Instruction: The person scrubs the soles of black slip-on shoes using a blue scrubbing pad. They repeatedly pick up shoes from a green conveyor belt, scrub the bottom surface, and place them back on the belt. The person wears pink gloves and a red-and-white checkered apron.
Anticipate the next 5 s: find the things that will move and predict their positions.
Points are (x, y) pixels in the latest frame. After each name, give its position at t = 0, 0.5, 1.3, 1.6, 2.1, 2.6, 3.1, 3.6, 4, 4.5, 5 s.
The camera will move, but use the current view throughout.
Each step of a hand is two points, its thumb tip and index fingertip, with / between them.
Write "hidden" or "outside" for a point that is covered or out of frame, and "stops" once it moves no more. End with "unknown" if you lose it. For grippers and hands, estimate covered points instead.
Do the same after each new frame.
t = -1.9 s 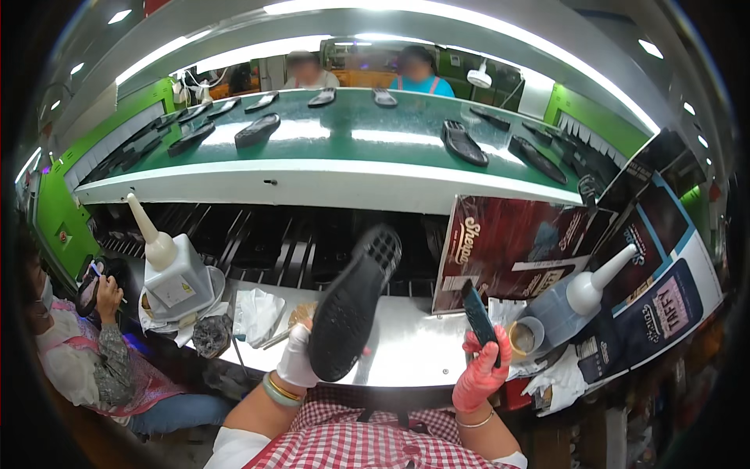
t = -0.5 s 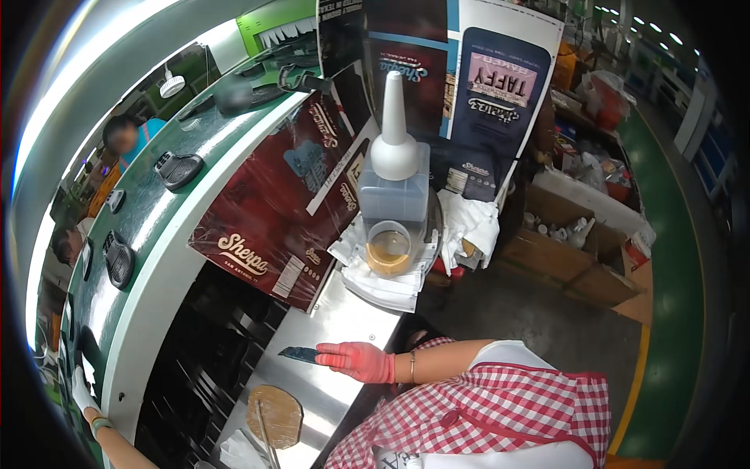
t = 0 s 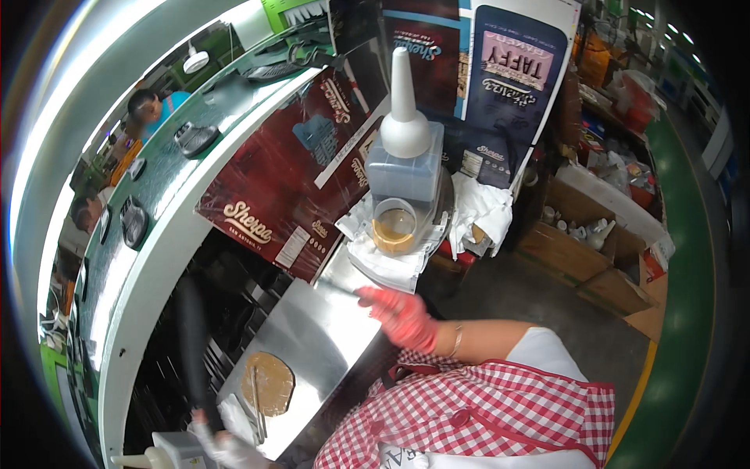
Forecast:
blue scrubbing brush: (342, 290) (406, 217) (408, 222) (356, 311) (317, 352) (319, 377) (323, 392) (317, 409) (320, 412) (358, 359) (404, 223)
black shoe sole: (196, 349) (317, 355) (316, 352) (312, 353) (298, 356) (286, 355) (301, 363) (327, 400) (335, 404) (331, 387) (305, 375)
left hand: (219, 427)/(198, 408) (306, 388)/(317, 376) (311, 378)/(317, 353) (285, 381)/(318, 353) (273, 388)/(301, 350) (267, 381)/(285, 345) (271, 376)/(307, 344) (289, 368)/(345, 358) (294, 368)/(355, 366) (289, 373)/(333, 364) (277, 404)/(303, 379)
right hand: (371, 309)/(362, 288) (413, 205)/(411, 203) (416, 204)/(414, 205) (364, 275)/(359, 280) (318, 332)/(314, 333) (321, 363)/(317, 361) (324, 380)/(318, 378) (304, 397)/(312, 398) (313, 402)/(315, 401) (363, 335)/(360, 336) (406, 207)/(406, 207)

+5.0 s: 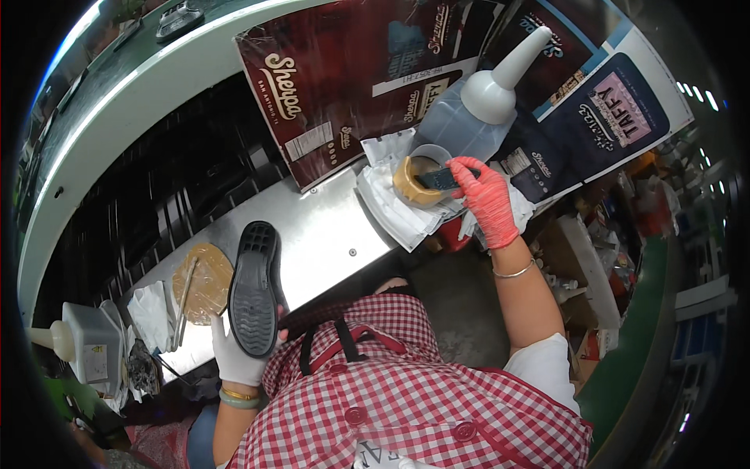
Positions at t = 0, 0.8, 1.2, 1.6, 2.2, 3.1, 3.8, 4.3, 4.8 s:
blue scrubbing brush: (443, 178) (309, 264) (287, 276) (286, 245) (287, 257) (271, 330) (228, 308) (254, 289) (292, 282)
black shoe sole: (254, 288) (262, 252) (258, 256) (265, 262) (270, 264) (277, 278) (254, 300) (257, 293) (263, 290)
left hand: (210, 311)/(250, 292) (229, 293)/(273, 261) (235, 305)/(276, 263) (250, 325)/(289, 274) (250, 318)/(290, 277) (235, 295)/(272, 277) (222, 274)/(255, 292) (221, 259)/(251, 293) (221, 264)/(243, 289)
right hand: (456, 164)/(452, 165) (346, 231)/(327, 232) (307, 257)/(295, 252) (307, 228)/(296, 223) (303, 232)/(292, 236) (275, 312)/(271, 311) (226, 289)/(229, 291) (253, 274)/(255, 277) (303, 262)/(298, 267)

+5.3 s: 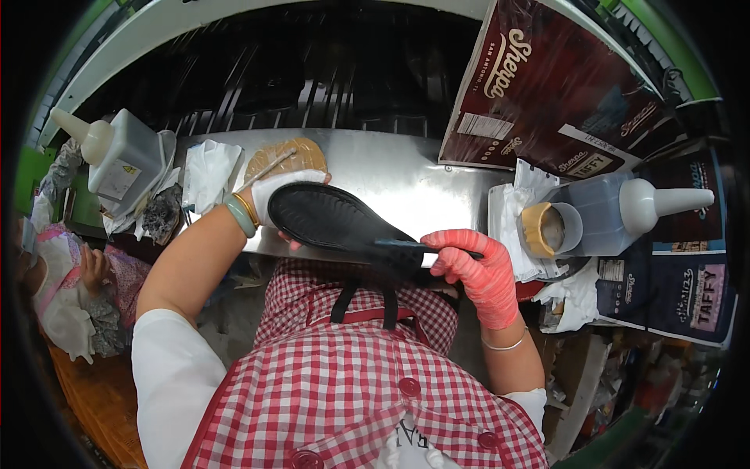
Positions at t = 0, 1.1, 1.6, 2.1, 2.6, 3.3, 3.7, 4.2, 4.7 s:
blue scrubbing brush: (416, 246) (517, 187) (445, 195) (409, 179) (407, 179) (403, 182) (411, 181) (394, 175) (399, 175)
black shoe sole: (349, 229) (254, 190) (272, 250) (257, 244) (251, 220) (351, 140) outside stops
left hand: (311, 213)/(327, 208) (307, 197)/(296, 126) (248, 238)/(241, 194) (229, 262)/(193, 209) (238, 219)/(185, 174) (249, 314)/(358, 157) (392, 38)/(439, 57) (441, 298)/(455, 291) (440, 297)/(450, 293)
right hand: (436, 255)/(427, 243) (520, 234)/(532, 209) (449, 234)/(462, 210) (412, 219)/(421, 201) (407, 216)/(415, 196) (392, 220)/(386, 201) (394, 217)/(392, 199) (381, 206)/(381, 185) (385, 209)/(381, 186)

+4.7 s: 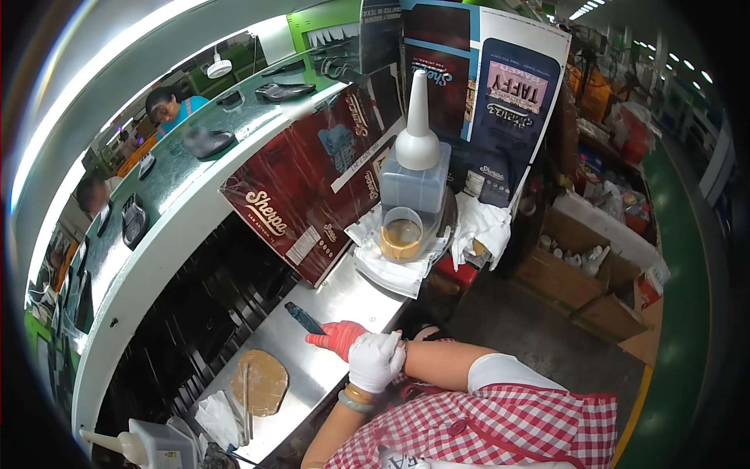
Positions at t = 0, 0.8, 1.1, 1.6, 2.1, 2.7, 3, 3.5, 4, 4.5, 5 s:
blue scrubbing brush: (306, 319) (302, 322) (301, 325) (314, 319) (314, 317) (313, 317) (312, 317) (329, 321) (320, 314) stops
black shoe sole: (84, 301) (84, 301) (84, 301) (84, 301) (84, 301) (84, 301) (84, 301) (84, 301) (84, 301) (87, 291) (159, 324)
left hand: (397, 345)/(397, 336) (396, 344)/(397, 335) (397, 345)/(398, 334) (414, 341)/(406, 332) (414, 337)/(404, 334) (413, 337)/(404, 336) (414, 338)/(404, 337) (271, 332)/(260, 317) (97, 297)/(76, 305) (94, 292)/(87, 291) (199, 404)/(162, 379)
right hand: (323, 343)/(305, 336) (321, 347)/(305, 338) (328, 346)/(302, 341) (333, 344)/(319, 338) (338, 341)/(319, 337) (336, 339)/(317, 337) (334, 338)/(317, 336) (338, 336)/(324, 333) (344, 335)/(327, 333) (341, 338)/(326, 335) (361, 334)/(345, 318)

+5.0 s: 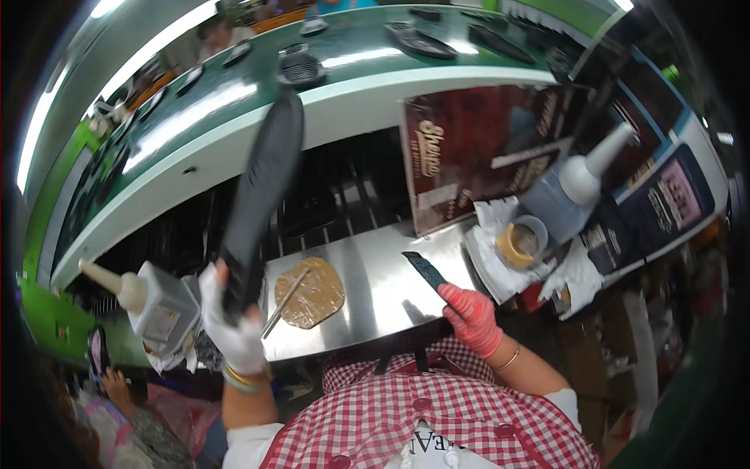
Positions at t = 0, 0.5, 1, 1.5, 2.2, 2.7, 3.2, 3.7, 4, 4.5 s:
blue scrubbing brush: (427, 272) (543, 236) (538, 241) (537, 250) (427, 298) (409, 327) (405, 339) (388, 345) (387, 343) (432, 336)
black shoe sole: (260, 202) (389, 304) (413, 292) (414, 290) (400, 292) (386, 283) (401, 303) (401, 347) stops
left hand: (250, 298)/(224, 257) (373, 335)/(373, 318) (385, 300)/(407, 297) (379, 294)/(404, 287) (349, 300)/(400, 291) (340, 290)/(384, 274) (350, 289)/(405, 289) (372, 291)/(421, 316) (376, 292)/(419, 328) (373, 292)/(412, 325)
right hand: (445, 309)/(442, 288) (557, 231)/(554, 224) (554, 233)/(549, 232) (562, 242)/(552, 243) (451, 280)/(439, 282) (428, 311)/(419, 311) (421, 321)/(411, 320) (386, 322)/(388, 330) (386, 324)/(385, 331) (452, 313)/(444, 319)

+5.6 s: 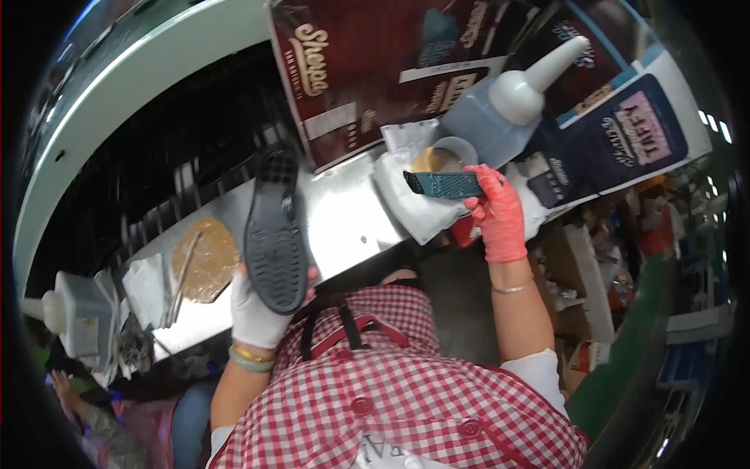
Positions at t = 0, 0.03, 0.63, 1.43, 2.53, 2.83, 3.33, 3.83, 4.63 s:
blue scrubbing brush: (446, 184) (430, 191) (285, 271) (279, 197) (282, 310) (261, 310) (233, 293) (253, 276) (322, 263)
black shoe sole: (275, 231) (274, 231) (253, 240) (264, 248) (269, 246) (285, 271) (257, 286) (261, 277) (264, 276)
left hand: (234, 265)/(281, 248) (236, 264)/(285, 247) (234, 303)/(271, 251) (255, 329)/(292, 263) (228, 276)/(266, 251) (234, 270)/(278, 268) (227, 256)/(264, 278) (227, 247)/(255, 277) (223, 244)/(247, 276)
right hand: (480, 168)/(466, 170) (472, 171)/(456, 173) (314, 249)/(299, 244) (310, 170)/(296, 170) (294, 289)/(286, 286) (268, 286)/(265, 288) (234, 271)/(236, 274) (261, 249)/(258, 259) (335, 237)/(329, 243)

